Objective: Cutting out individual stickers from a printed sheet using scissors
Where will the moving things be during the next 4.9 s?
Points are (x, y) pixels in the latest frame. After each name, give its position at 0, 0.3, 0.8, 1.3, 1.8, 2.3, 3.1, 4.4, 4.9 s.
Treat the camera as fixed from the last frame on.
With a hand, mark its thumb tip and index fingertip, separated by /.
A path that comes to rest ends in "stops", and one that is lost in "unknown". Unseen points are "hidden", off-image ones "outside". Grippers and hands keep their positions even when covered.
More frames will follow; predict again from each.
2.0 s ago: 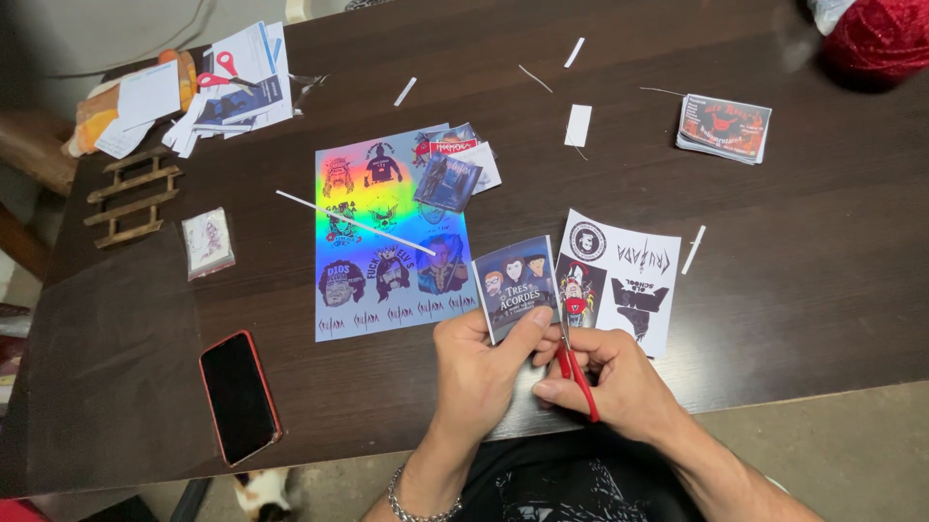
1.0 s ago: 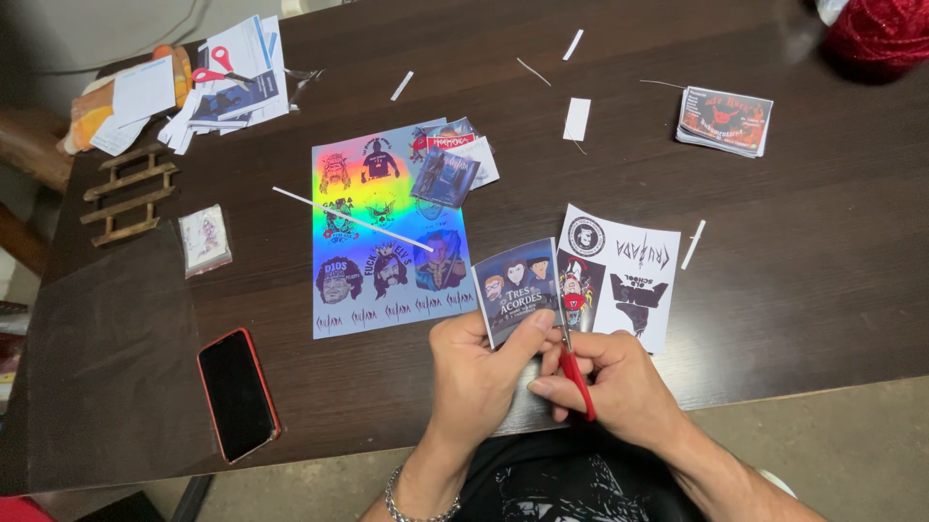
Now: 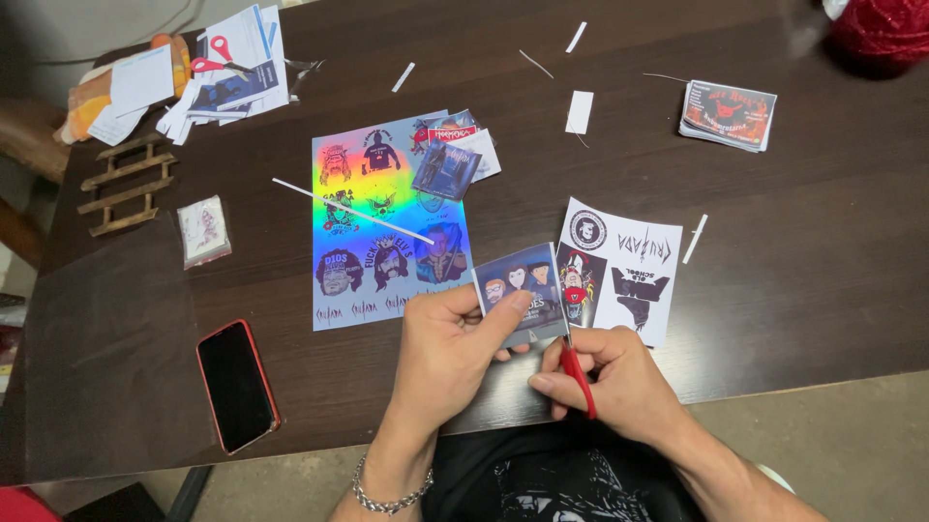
red-handled scissors: (570, 352) (571, 352) (568, 351) (569, 354) (569, 359) (575, 364) (572, 362) (582, 320) (558, 341)
dark blue Tres Acordes sticker: (520, 294) (522, 297) (519, 298) (520, 303) (520, 310) (523, 319) (521, 322) (515, 287) (495, 252)
left hand: (526, 297)/(528, 317) (526, 301)/(525, 328) (525, 300)/(521, 329) (525, 304)/(519, 341) (524, 314)/(493, 352) (522, 298)/(496, 341) (522, 301)/(496, 344) (538, 300)/(540, 318) (523, 263)/(525, 284)
right hand: (531, 381)/(551, 387) (533, 378)/(551, 387) (528, 374)/(558, 388) (528, 369)/(527, 368) (527, 368)/(542, 383) (530, 370)/(532, 372) (532, 366)/(528, 366) (617, 338)/(571, 385) (532, 383)/(530, 355)

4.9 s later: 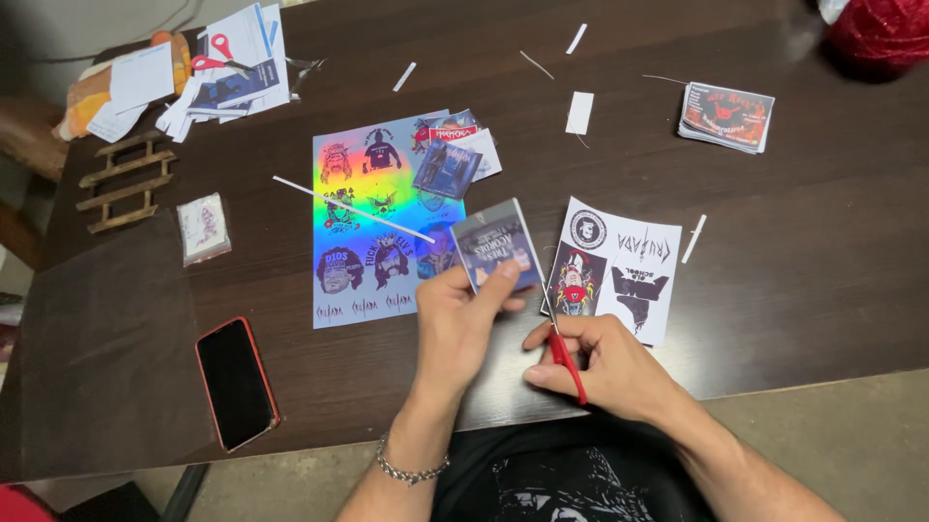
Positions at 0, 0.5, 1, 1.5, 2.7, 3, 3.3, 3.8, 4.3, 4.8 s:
red-handled scissors: (557, 339) (561, 335) (563, 337) (564, 338) (565, 345) (565, 346) (567, 349) (568, 354) (575, 363) (577, 369)
dark blue Tres Acordes sticker: (496, 249) (512, 265) (513, 266) (516, 267) (518, 289) (518, 291) (521, 301) (521, 309) (524, 318) (527, 325)
left hand: (524, 260)/(525, 282) (532, 279)/(535, 291) (531, 279)/(532, 290) (540, 283)/(541, 294) (530, 294)/(530, 317) (530, 297)/(531, 320) (531, 306)/(528, 329) (524, 286)/(516, 307) (527, 295)/(514, 329) (531, 299)/(518, 333)
right hand: (531, 381)/(529, 353) (527, 368)/(518, 348) (531, 370)/(530, 361) (530, 364)/(538, 370) (528, 369)/(538, 375) stops

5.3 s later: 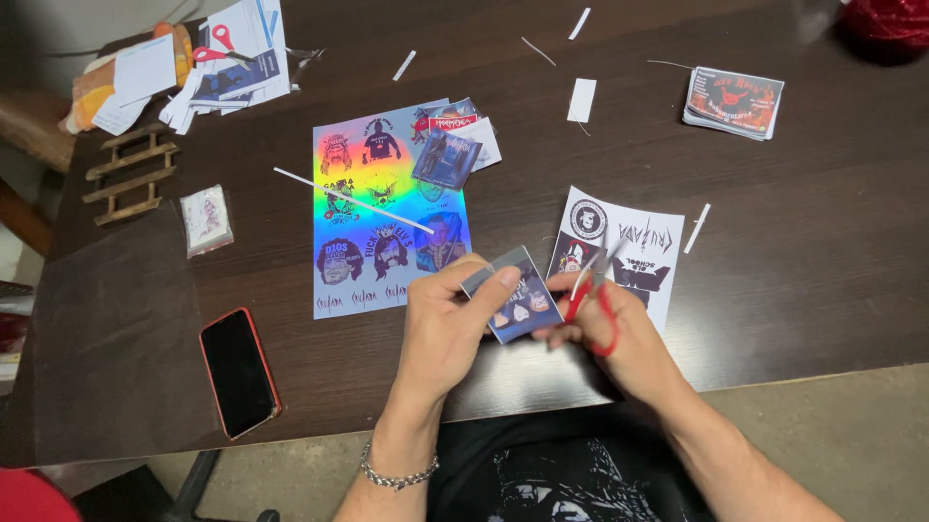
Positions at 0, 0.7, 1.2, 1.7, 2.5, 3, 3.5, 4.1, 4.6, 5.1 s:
red-handled scissors: (592, 287) (651, 250) (646, 257) (811, 286) (812, 296) (820, 294) (781, 292) (738, 258) (802, 206) (851, 323)
dark blue Tres Acordes sticker: (512, 296) (548, 280) (533, 269) (543, 128) stops
white printed sticker sheet: (621, 258) (621, 258) (621, 258) (621, 258) (621, 258) (621, 258) (621, 258) (704, 184) (756, 123) (774, 256)
holographic sticker sheet: (390, 209) (390, 209) (390, 209) (390, 209) (418, 205) (425, 206) (398, 209) (383, 217) stops
left hand: (512, 273)/(499, 314) (535, 309)/(534, 328) (524, 298)/(513, 329) (498, 223)/(453, 254) (516, 169)/(450, 129) (497, 126)/(444, 106) (493, 268)/(455, 213) (588, 253)/(587, 248) (573, 250)/(540, 186) (648, 340)/(635, 309)
right hand: (568, 296)/(545, 285) (590, 270)/(603, 239) (598, 272)/(599, 254) (747, 289)/(747, 280) (753, 305)/(752, 289) (756, 304)/(754, 285) (731, 311)/(731, 251) (678, 280)/(704, 231) (727, 191)/(818, 156) (755, 305)/(849, 274)

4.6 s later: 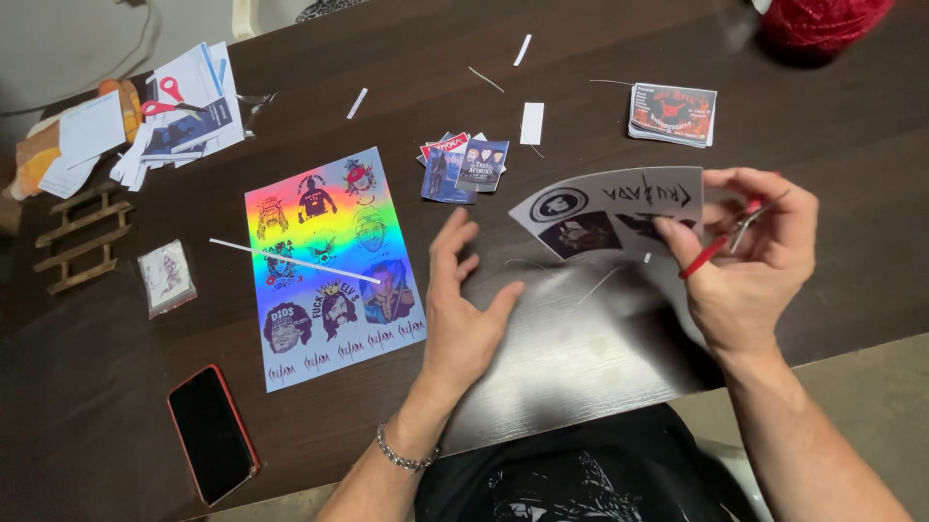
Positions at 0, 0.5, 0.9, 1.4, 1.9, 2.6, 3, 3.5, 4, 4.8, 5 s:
red-handled scissors: (733, 232) (795, 343) (718, 312) (711, 278) (692, 271) (705, 273) (685, 277) (617, 329) (547, 368) (545, 360) (544, 358)
white printed sticker sheet: (617, 215) (672, 336) (608, 346) (593, 291) (581, 282) (597, 280) (577, 288) (465, 222) (500, 233) (506, 237) (508, 238)
left hand: (520, 289)/(479, 229) (600, 377)/(588, 343) (550, 388)/(528, 386) (489, 336)/(489, 347) (501, 329)/(502, 332) (450, 316)/(424, 320) (522, 349)/(480, 280) (483, 290)/(483, 299) (495, 308)/(498, 316) (501, 316)/(502, 323) (501, 315)/(502, 323)
right hand: (662, 220)/(741, 182) (704, 330)/(790, 292) (649, 341)/(686, 284) (642, 297)/(688, 249) (630, 289)/(675, 238) (643, 285)/(691, 239) (625, 293)/(669, 243) (580, 366)/(569, 324) (521, 414)/(517, 384) (520, 402)/(517, 376) (519, 399)/(516, 376)

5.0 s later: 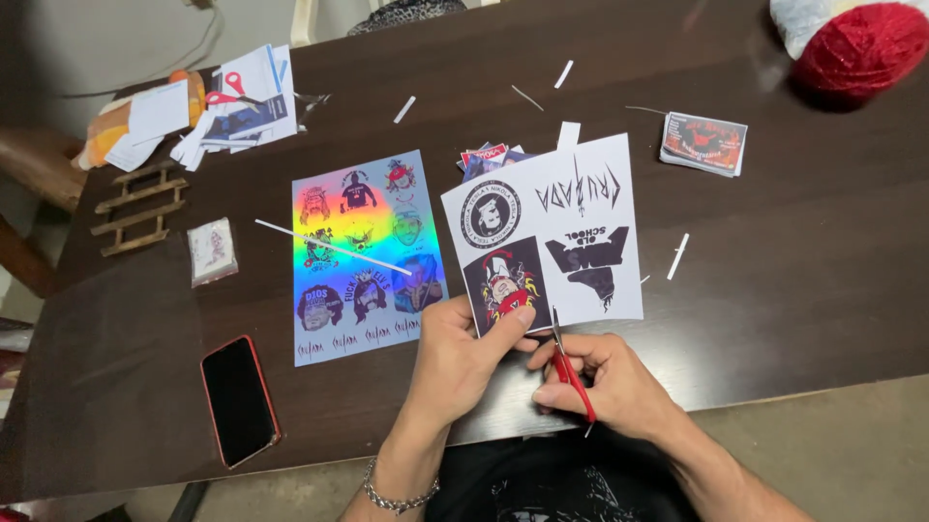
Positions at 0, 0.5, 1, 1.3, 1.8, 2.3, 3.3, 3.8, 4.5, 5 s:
red-handled scissors: (562, 361) (562, 359) (561, 358) (561, 358) (562, 361) (560, 361) (556, 363) (555, 366) (565, 349) (585, 366)
white printed sticker sheet: (544, 238) (546, 235) (544, 233) (546, 232) (548, 234) (545, 242) (536, 256) (536, 261) (539, 272) (560, 287)
left hand: (528, 312)/(527, 320) (529, 313)/(529, 322) (529, 312)/(526, 321) (527, 312)/(526, 327) (529, 315)/(526, 326) (527, 321)/(527, 337) (521, 310)/(516, 328) (522, 312)/(519, 327) (517, 302)/(509, 328) (533, 311)/(533, 333)
right hand: (535, 397)/(533, 376) (535, 398)/(533, 376) (531, 393)/(535, 377) (530, 389)/(538, 384) (525, 388)/(541, 396) (524, 383)/(539, 391) (520, 391)/(523, 387) (519, 388)/(523, 387) (552, 388)/(536, 392) (542, 389)/(544, 366)

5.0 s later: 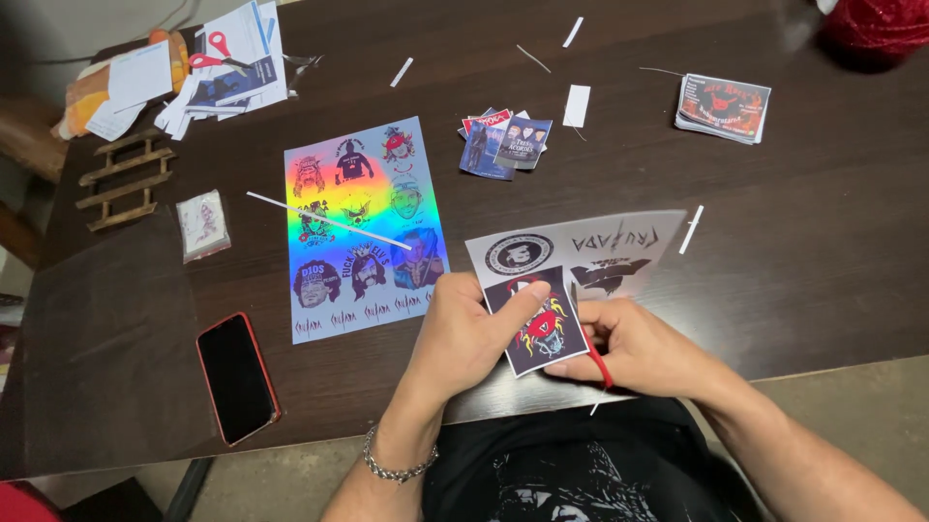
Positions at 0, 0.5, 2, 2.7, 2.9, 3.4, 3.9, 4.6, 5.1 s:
red-handled scissors: (591, 349) (575, 337) (611, 379) (606, 371) (607, 368) (603, 356) (593, 335) (605, 338) (603, 333)
white printed sticker sheet: (566, 268) (574, 278) (577, 267) (576, 264) (578, 266) (580, 265) (581, 270) (587, 274) (586, 279)
left hand: (538, 294)/(537, 317) (490, 282)/(539, 285) (538, 277)/(625, 243) (534, 270)/(624, 240) (538, 277)/(629, 243) (538, 274)/(627, 244) (539, 279)/(625, 249) (539, 258)/(622, 232) (538, 263)/(618, 237)
right hand: (546, 373)/(548, 350) (540, 360)/(544, 351) (577, 367)/(579, 371) (578, 364)/(576, 375) (575, 363)/(560, 368) (571, 360)/(567, 363) (556, 345)/(585, 350) (563, 337)/(585, 344) (564, 336)/(581, 342)

